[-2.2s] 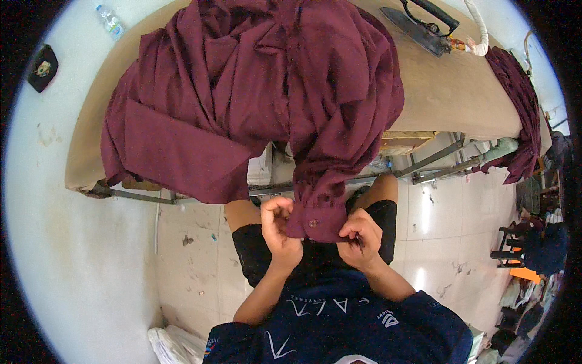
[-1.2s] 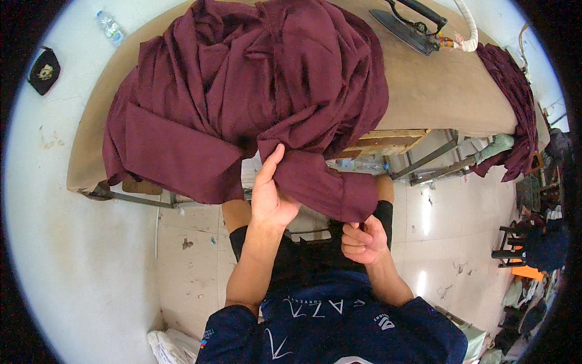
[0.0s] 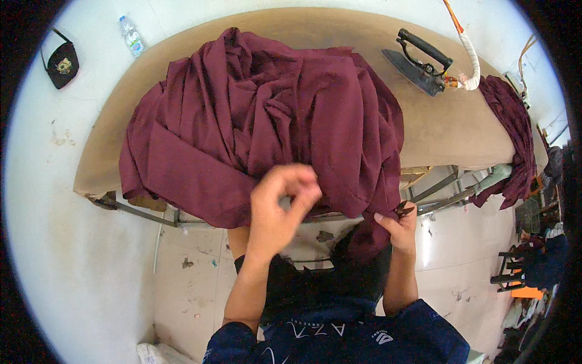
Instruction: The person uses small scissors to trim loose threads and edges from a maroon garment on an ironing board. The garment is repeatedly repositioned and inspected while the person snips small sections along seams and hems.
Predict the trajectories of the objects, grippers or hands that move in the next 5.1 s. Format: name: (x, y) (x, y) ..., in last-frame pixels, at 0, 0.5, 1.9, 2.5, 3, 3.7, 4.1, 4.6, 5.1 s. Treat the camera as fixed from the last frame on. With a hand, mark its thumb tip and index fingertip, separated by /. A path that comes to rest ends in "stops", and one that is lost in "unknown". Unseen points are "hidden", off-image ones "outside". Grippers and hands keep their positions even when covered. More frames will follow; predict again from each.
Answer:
maroon buttoned garment: (268, 127) (292, 147) (232, 164) (220, 181) (220, 170) (219, 170) (213, 175) (216, 181) (219, 186)
small thread scissors: (403, 211) hidden hidden (329, 185) (343, 171) (295, 236) (286, 220) (276, 230) (272, 233)
left hand: (317, 191)/(310, 176) (244, 251)/(252, 227) (179, 260)/(185, 259) (257, 257)/(243, 240) (276, 233)/(269, 225) (245, 222)/(253, 222) (246, 226)/(257, 228) (250, 228)/(263, 233) (255, 229)/(268, 235)
right hand: (375, 216)/(375, 202) (434, 191)/(431, 184) (335, 120)/(342, 111) (319, 219)/(297, 188) (328, 193)/(310, 170) (295, 245)/(288, 221) (287, 235)/(275, 216) (290, 232)/(272, 229) (287, 235)/(269, 233)

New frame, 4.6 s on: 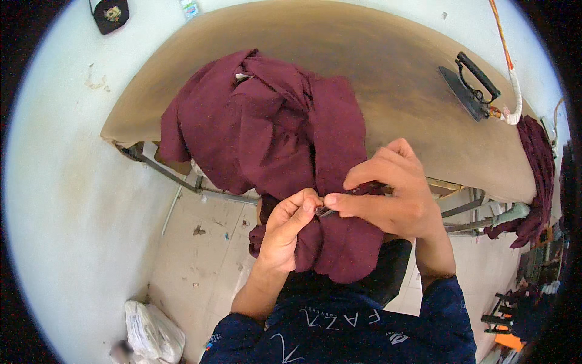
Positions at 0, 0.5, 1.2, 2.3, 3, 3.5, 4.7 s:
maroon buttoned garment: (282, 146) (282, 152) (281, 150) (321, 230) (309, 234) (309, 235) (353, 240)
small thread scissors: (338, 206) (333, 208) (373, 194) (354, 191) (337, 214) (334, 215) (432, 185)
left hand: (306, 200)/(316, 208) (310, 202)/(320, 211) (330, 218)/(324, 203) (297, 210)/(309, 206) (299, 208)/(309, 205) (303, 209)/(311, 206) (356, 230)/(356, 187)
right hand: (349, 211)/(336, 203) (344, 213)/(332, 206) (345, 201)/(344, 188) (330, 196)/(332, 174) (335, 229)/(337, 203) (334, 226)/(336, 207) (415, 204)/(414, 210)

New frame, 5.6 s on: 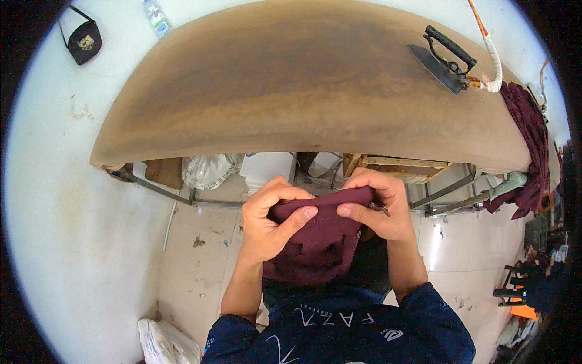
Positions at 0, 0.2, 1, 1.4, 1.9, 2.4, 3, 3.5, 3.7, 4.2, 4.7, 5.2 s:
maroon buttoned garment: (314, 237) (314, 243) (306, 237) (320, 224) (327, 219) (335, 223) (339, 219) (315, 220) (318, 227) (311, 240) (310, 239) (305, 248)
small thread scissors: hidden hidden (388, 219) (394, 168) (394, 154) (393, 152) (388, 155) (382, 182) (358, 199) (339, 209) (342, 214) (338, 201)
left hand: (315, 211)/(311, 198) (320, 218)/(314, 203) (250, 185)/(262, 189) (297, 202)/(311, 193) (298, 207)/(302, 208) (338, 204)/(335, 180) (332, 185)/(331, 182) (307, 185)/(304, 183) (311, 191)/(308, 188) (312, 199)/(308, 195) (313, 198)/(309, 194) (299, 194)/(297, 189)
right hand: (341, 216)/(340, 191) (338, 218)/(341, 205) (345, 216)/(347, 206) (361, 172)/(356, 170) (369, 157)/(353, 154) (373, 155)/(353, 154) (370, 156)/(355, 156) (363, 180)/(369, 154) (354, 212)/(353, 182) (340, 219)/(342, 200) (338, 224)/(344, 204) (317, 227)/(327, 174)

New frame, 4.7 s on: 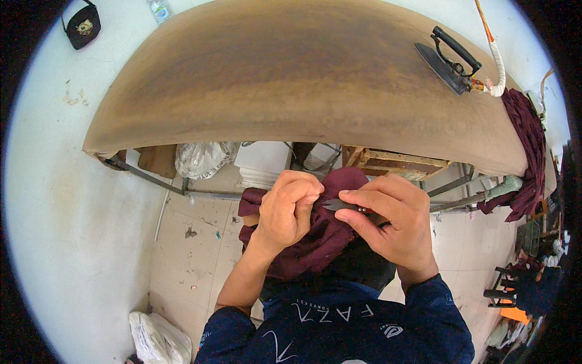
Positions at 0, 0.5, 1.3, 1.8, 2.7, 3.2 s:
maroon buttoned garment: (314, 232) (309, 241) (308, 227) (315, 226) (313, 231) (321, 242)
small thread scissors: (347, 207) (342, 193) (376, 186) (384, 180) (362, 197) (352, 204)
left hand: (317, 190)/(314, 185) (304, 185)/(302, 179) (272, 175)/(277, 169) (315, 199)/(310, 183) (289, 179)/(294, 172) (316, 184)/(318, 175)
right hand: (343, 217)/(350, 197) (320, 220)/(331, 166) (341, 209)/(335, 182) (353, 205)/(344, 176) (341, 214)/(337, 171) (355, 214)/(356, 192)

